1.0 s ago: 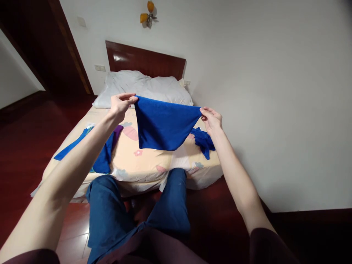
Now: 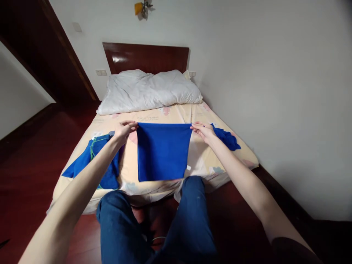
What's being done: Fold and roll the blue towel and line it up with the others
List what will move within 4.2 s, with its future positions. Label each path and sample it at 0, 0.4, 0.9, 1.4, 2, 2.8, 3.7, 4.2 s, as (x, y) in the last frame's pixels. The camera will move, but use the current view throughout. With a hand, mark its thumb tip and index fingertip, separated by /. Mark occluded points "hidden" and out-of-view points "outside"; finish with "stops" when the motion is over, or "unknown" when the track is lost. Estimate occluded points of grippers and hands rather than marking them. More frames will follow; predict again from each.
small square blue towel: (163, 150) (161, 129) (162, 156) stops
left hand: (138, 124)/(136, 122) (135, 137)/(131, 135) (143, 175)/(142, 174) (135, 179)/(134, 177) (178, 181)/(178, 183) (181, 176)/(185, 175) (153, 148)/(150, 143) (137, 191)/(139, 181)
right hand: (191, 126)/(195, 123) (187, 136)/(192, 134) (180, 173)/(183, 170) (179, 182)/(182, 180) (175, 144)/(175, 144) unknown

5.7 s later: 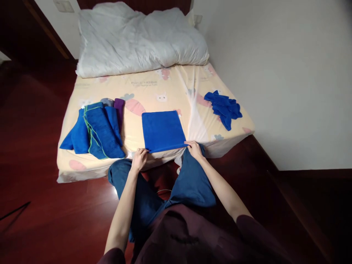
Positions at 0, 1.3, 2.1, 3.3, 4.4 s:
left hand: (145, 153)/(150, 152) (146, 147)/(145, 148) (146, 148)/(145, 150) (147, 151)/(151, 145) (145, 151)/(146, 147)

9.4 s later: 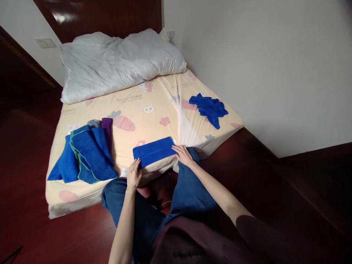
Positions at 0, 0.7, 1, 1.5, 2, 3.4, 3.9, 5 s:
small square blue towel: (154, 152) (154, 152) (154, 155) (153, 156) (153, 156) (155, 154) (136, 156) (105, 151)
left hand: (140, 169)/(142, 160) (135, 164)/(134, 160) (133, 163)/(133, 159) (133, 163)/(131, 160) (144, 167)/(142, 158) (138, 158)/(135, 161) (122, 162)/(117, 158) (99, 141)/(97, 136)
right hand: (177, 154)/(170, 148) (176, 149)/(173, 145) (175, 147)/(174, 144) (174, 147)/(173, 144) (170, 157)/(164, 151) (172, 152)/(165, 146) (155, 161)/(153, 158) unknown

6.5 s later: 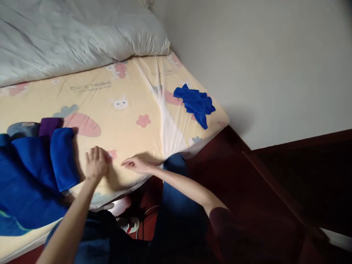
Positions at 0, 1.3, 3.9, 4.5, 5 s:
long blue towel: (197, 104) (163, 153) outside outside outside
left hand: (100, 155)/(96, 145) (144, 219)/(141, 207) unknown
right hand: (115, 173)/(111, 171) (150, 198)/(144, 202) outside (174, 230)/(169, 237) (171, 213)/(167, 215)

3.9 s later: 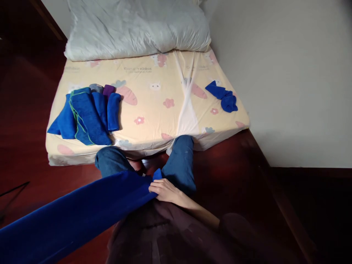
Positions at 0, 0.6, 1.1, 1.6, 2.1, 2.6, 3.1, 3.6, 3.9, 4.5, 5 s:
long blue towel: (71, 216) (72, 209) (70, 208) (143, 135) (161, 126) (166, 129) (171, 78) (172, 110) (174, 112) (174, 113) (164, 115)
right hand: (156, 191)/(153, 194) (170, 179)/(165, 182) (171, 166)/(168, 167) (224, 108)/(223, 109) (243, 113)/(242, 114) (245, 105)/(240, 105) (247, 83)/(243, 79) (213, 121)/(210, 120) (214, 124)/(211, 123) (199, 118)/(199, 114) (196, 101)/(198, 97)

